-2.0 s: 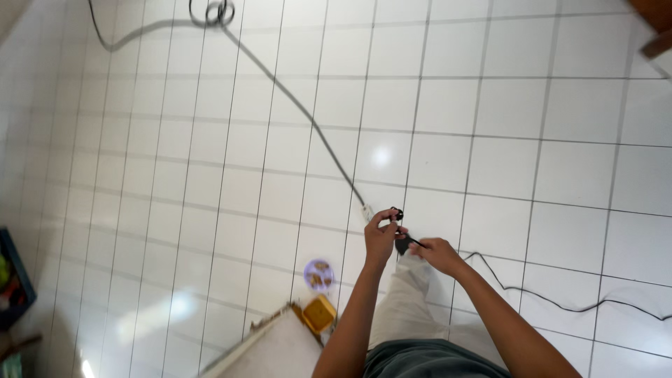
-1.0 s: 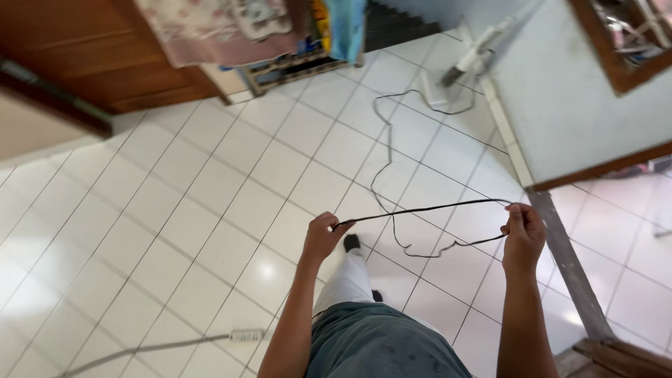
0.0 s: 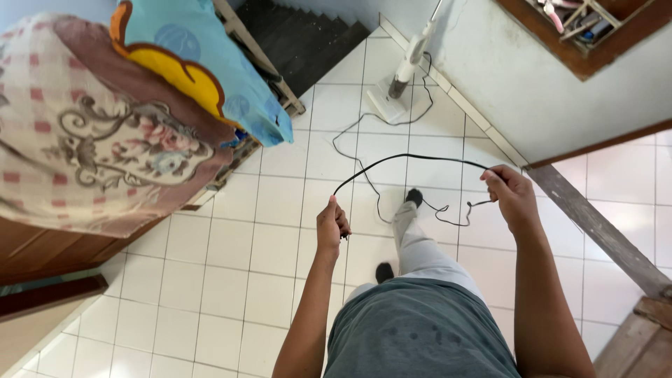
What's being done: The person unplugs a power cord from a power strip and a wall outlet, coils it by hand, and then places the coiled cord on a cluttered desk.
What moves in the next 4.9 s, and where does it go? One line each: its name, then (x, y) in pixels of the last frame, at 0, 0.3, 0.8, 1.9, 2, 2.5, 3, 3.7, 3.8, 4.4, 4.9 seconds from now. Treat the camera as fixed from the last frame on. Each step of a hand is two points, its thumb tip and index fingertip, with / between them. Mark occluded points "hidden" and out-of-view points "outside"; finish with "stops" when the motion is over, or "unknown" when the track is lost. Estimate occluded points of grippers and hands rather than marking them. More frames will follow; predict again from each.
black vacuum power cord: (412, 156) (410, 74) (456, 19) outside outside (443, 19) (436, 29) (318, 75) (317, 87) (317, 182) (336, 238)
left hand: (330, 195)/(332, 219) (348, 124)/(357, 130) (440, 20)/(440, 18) outside outside outside (393, 10)/(385, 37) (243, 92)/(242, 113) (246, 105)/(246, 126) (330, 188)/(323, 207) (302, 228)/(287, 246)
right hand: (488, 173)/(484, 180) (459, 101)/(455, 108) (479, 12)/(474, 24) outside outside/(538, 10) (473, 15)/(470, 16) (453, 38)/(462, 46) (379, 115)/(368, 122) (367, 127)/(366, 119) (319, 205)/(316, 199) (373, 219)/(374, 226)

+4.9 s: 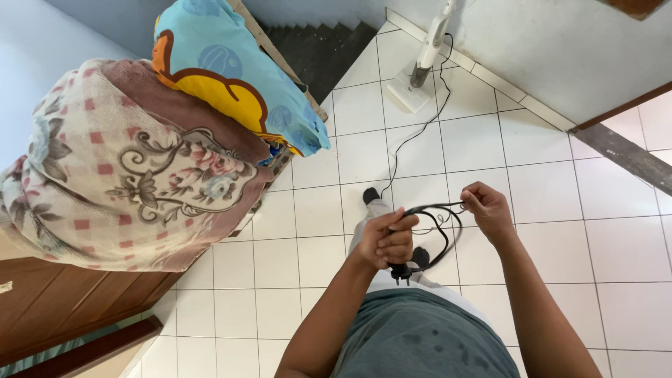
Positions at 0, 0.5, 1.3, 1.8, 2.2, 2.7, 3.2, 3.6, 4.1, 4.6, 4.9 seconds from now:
black vacuum power cord: (433, 215) (371, 201) (399, 218) (396, 224) (392, 178) (399, 218) (345, 186) (372, 207) (403, 222) (331, 203) (364, 202)
left hand: (403, 208)/(390, 230) (305, 166)/(319, 183) (391, 214)/(383, 234) (380, 200)/(387, 222) (332, 184)/(334, 202) (378, 200)/(370, 222) (253, 165)/(266, 181) (372, 185)/(373, 202) (391, 218)/(379, 248) (276, 171)/(294, 183) (379, 203)/(375, 235)
right hand: (462, 191)/(462, 200) (425, 238)/(430, 244) (419, 221)/(423, 212) (402, 226)/(407, 209) (444, 257)/(444, 244) (396, 207)/(396, 205) (400, 216)/(402, 219) (385, 268)/(387, 263) (427, 189)/(448, 177) (403, 234)/(407, 244) (391, 239)/(397, 233)

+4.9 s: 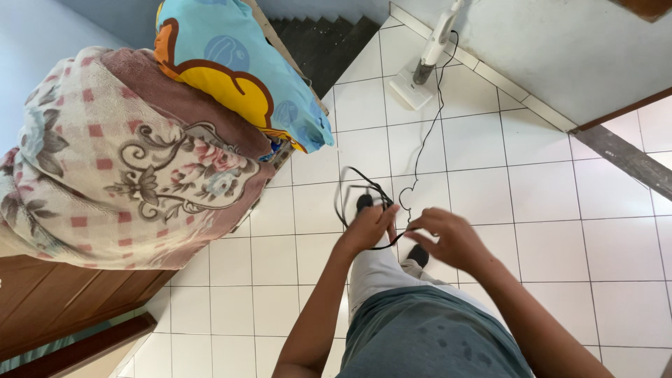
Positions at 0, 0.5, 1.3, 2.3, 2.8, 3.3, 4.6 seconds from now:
black vacuum power cord: (378, 202) (376, 199) (442, 202) (407, 67) outside outside outside
left hand: (393, 203)/(388, 236) (321, 179)/(326, 203) (447, 217)/(419, 231) (414, 42)/(402, 73) outside outside outside
right hand: (406, 240)/(412, 235) (431, 195)/(437, 215) (457, 186)/(456, 177) (417, 54)/(441, 43) outside/(466, 9) outside outside

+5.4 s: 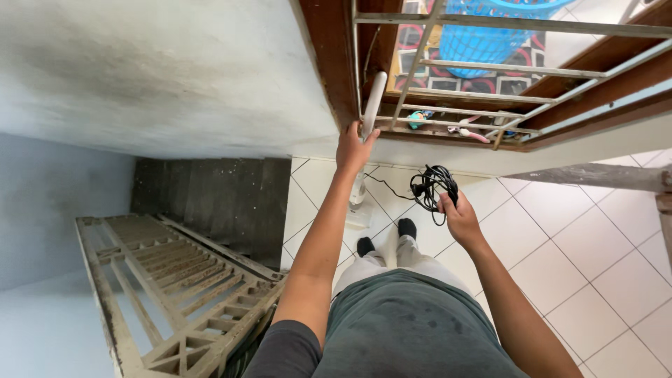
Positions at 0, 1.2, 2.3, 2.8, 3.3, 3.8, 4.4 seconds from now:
black vacuum power cord: (435, 189) (360, 201) (365, 192) (370, 200) (369, 195) (370, 194) (376, 193)
white stick vacuum cleaner: (364, 147) (348, 201) (355, 200) (362, 204) (353, 203) (351, 203) (388, 195)
left hand: (377, 131)/(360, 123) (347, 234)/(338, 194) (353, 223)/(337, 216) (359, 221)/(348, 208) (350, 223)/(346, 206) (358, 220)/(351, 196) (376, 226)/(374, 200)
right hand: (443, 193)/(441, 201) (351, 227)/(350, 210) (339, 233)/(348, 217) (358, 223)/(361, 213) (356, 214)/(358, 209) (362, 211)/(362, 204) (379, 209)/(393, 207)

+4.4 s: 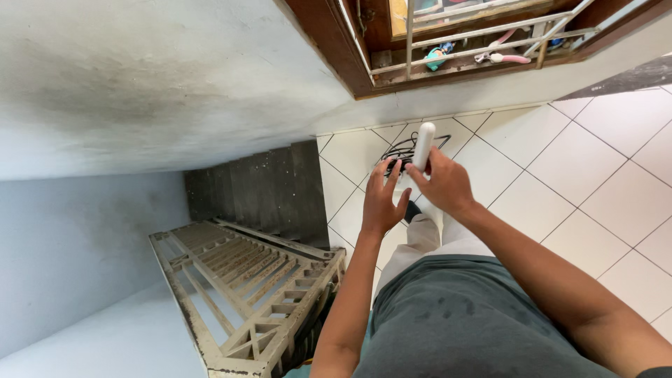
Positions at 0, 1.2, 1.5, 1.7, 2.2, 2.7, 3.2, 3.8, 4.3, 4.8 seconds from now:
black vacuum power cord: (404, 153) (589, 109) (594, 88) (598, 85) (611, 80) (611, 80) (611, 80) hidden hidden hidden
white stick vacuum cleaner: (422, 152) (549, 135) (550, 122) (551, 118) (546, 116) (546, 116) (546, 116) (546, 116) hidden hidden
left hand: (408, 190)/(400, 162) (509, 148)/(511, 142) (536, 138)/(537, 132) (554, 131)/(552, 124) (615, 146)/(622, 142) (631, 257)/(636, 258) outside outside outside outside
right hand: (407, 170)/(423, 164) (669, 76)/(660, 92) outside outside outside (614, 358)/(603, 355) outside outside outside outside

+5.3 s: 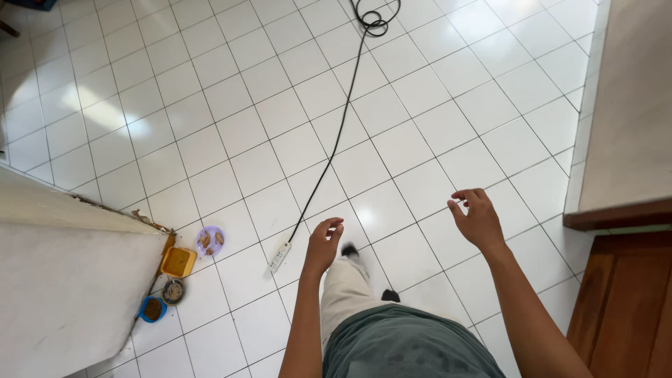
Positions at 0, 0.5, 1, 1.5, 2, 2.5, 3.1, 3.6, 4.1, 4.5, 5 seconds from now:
left hand: (341, 227)/(341, 221) (310, 100)/(312, 101) outside outside outside outside outside outside outside outside outside
right hand: (449, 204)/(455, 200) (386, 68)/(391, 68) outside outside outside outside outside outside outside outside outside

